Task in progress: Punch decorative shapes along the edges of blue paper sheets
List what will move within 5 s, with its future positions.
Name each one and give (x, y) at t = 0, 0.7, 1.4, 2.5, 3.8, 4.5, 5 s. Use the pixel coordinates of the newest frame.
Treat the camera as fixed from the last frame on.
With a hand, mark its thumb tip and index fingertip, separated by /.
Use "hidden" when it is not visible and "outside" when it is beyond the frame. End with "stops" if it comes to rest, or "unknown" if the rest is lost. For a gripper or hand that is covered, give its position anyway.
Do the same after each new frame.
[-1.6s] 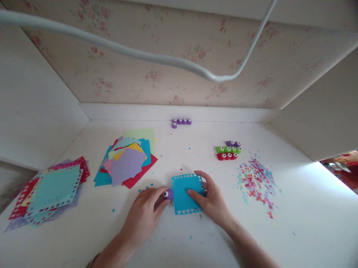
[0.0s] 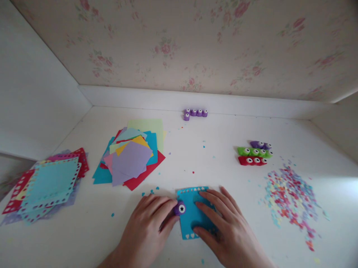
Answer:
blue paper sheet with punched edges: (195, 212) (195, 213) (196, 213) (204, 225) (198, 221) stops
purple craft punch: (180, 209) (179, 210) (181, 210) (236, 199) (252, 145) stops
purple craft punch: (186, 117) (186, 117) (186, 117) (186, 117) (186, 117) (186, 118) (174, 150)
left hand: (178, 214)/(180, 204) (182, 210)/(183, 202) (181, 205)/(181, 212) (181, 223)/(183, 214) (158, 203)/(170, 203) (155, 199)/(163, 197) (156, 197)/(163, 190)
right hand: (198, 227)/(195, 206) (198, 227)/(195, 206) (199, 231)/(195, 209) (245, 198)/(235, 187) (199, 131)/(200, 122) (182, 122)/(185, 116) (175, 156)/(173, 143)

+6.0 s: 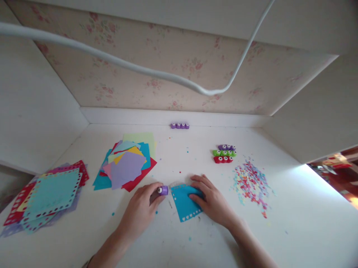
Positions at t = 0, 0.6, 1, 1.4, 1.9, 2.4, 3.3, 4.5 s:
blue paper sheet with punched edges: (187, 202) (186, 197) (187, 197) (187, 197) (187, 196) (188, 196) (181, 198) (180, 198)
purple craft punch: (163, 191) (167, 194) (168, 196) stops
left hand: (163, 195)/(164, 186) (166, 199)/(169, 189) (166, 199)/(170, 191) (166, 200)/(170, 190) (167, 200)/(171, 190) (167, 200)/(170, 190) (169, 202)/(170, 193) (169, 199)/(170, 189)
right hand: (192, 195)/(189, 187) (190, 189)/(193, 178) (191, 189)/(193, 178) (191, 189)/(194, 178) (191, 189)/(194, 178) (191, 188)/(194, 178) (187, 206)/(182, 194) (186, 207)/(182, 194)

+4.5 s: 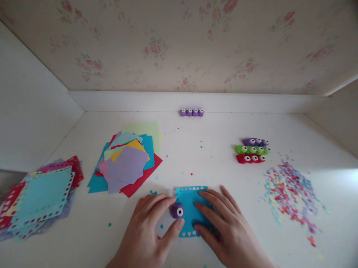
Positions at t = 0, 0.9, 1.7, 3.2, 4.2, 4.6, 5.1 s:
blue paper sheet with punched edges: (192, 211) (193, 214) (194, 215) (194, 215) (194, 215) (193, 215) (208, 205)
purple craft punch: (177, 211) (176, 212) (191, 230) (247, 145) stops
purple craft punch: (201, 112) (201, 112) (201, 112) (201, 112) (175, 208) (174, 215) (173, 209)
left hand: (178, 216)/(178, 202) (175, 206)/(175, 209) (186, 231)/(187, 212) (170, 243)/(186, 242) (167, 219)/(171, 200) (172, 221)/(178, 207) (168, 214)/(174, 206)
right hand: (200, 224)/(194, 207) (198, 232)/(194, 210) (193, 250)/(178, 230) (202, 119)/(204, 113) (180, 214)/(176, 198) (196, 214)/(196, 185) (213, 201)/(215, 179)

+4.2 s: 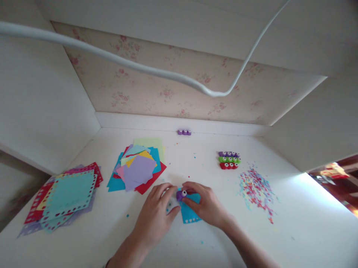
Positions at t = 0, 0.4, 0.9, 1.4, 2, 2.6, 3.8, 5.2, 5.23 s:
blue paper sheet with punched edges: (191, 207) (192, 204) (202, 195) (199, 197) (199, 197) (196, 200) (192, 201) stops
purple craft punch: (181, 194) (180, 201) (180, 196) (182, 197) (182, 199) (183, 200) (184, 203) stops
left hand: (176, 203)/(179, 188) (178, 207)/(183, 195) (176, 201)/(180, 194) (178, 201)/(181, 194) (177, 204)/(182, 196) (180, 204)/(184, 196) (182, 205)/(183, 200) (183, 200)/(182, 206) (184, 200)/(183, 206)
right hand: (185, 199)/(181, 187) (195, 201)/(194, 181) (206, 188)/(207, 177) (203, 190)/(204, 178) (203, 191)/(204, 178) (199, 194)/(200, 181) (198, 208)/(192, 195) (196, 211)/(192, 200) (196, 211)/(192, 200)

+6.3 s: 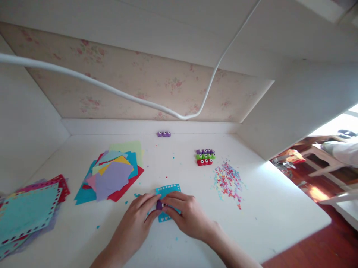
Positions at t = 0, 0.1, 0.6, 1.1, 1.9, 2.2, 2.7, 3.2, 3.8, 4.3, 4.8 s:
blue paper sheet with punched edges: (169, 199) (169, 199) (169, 199) (169, 199) (169, 199) (169, 199) (169, 199) (169, 203) (175, 190) (172, 193) (173, 194)
purple craft punch: (161, 205) (161, 206) (212, 144) (210, 148) stops
purple craft punch: (168, 134) (168, 134) (168, 134) (168, 134) (167, 134) (166, 143) (147, 202) (149, 203) (153, 201) stops
left hand: (158, 208)/(162, 196) (158, 209)/(159, 195) (153, 210)/(158, 202) (148, 208)/(155, 207) (142, 215)/(154, 208) (139, 203)/(147, 199) (147, 211)/(152, 195) (152, 207)/(155, 197) (154, 207)/(155, 198) stops
right hand: (164, 209)/(156, 206) (166, 206)/(160, 206) (213, 142)/(214, 144) (210, 145)/(213, 144) (165, 137)/(167, 134) (166, 144)/(167, 139) (155, 205)/(148, 193) (172, 202)/(172, 182) (177, 188)/(183, 174) (173, 194)/(178, 177) (174, 194)/(178, 178)

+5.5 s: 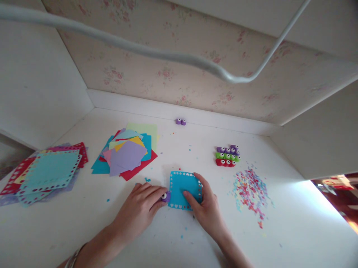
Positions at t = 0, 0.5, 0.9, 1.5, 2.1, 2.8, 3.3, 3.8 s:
purple craft punch: (166, 197) (167, 198) (167, 199) (168, 197) (168, 194) (166, 196) (146, 194) (149, 194)
left hand: (164, 202)/(168, 192) (165, 206)/(168, 192) (165, 204)/(167, 198) (166, 200)/(167, 195) (168, 197)/(169, 191) (168, 193)/(169, 200) (146, 189)/(148, 189) (153, 196)/(154, 187)
right hand: (186, 191)/(193, 175) (185, 197)/(188, 179) (180, 202)/(180, 185) (179, 204)/(179, 190) (179, 203)/(179, 190) (179, 204)/(179, 191) (179, 205)/(180, 191) (188, 191)/(185, 184)

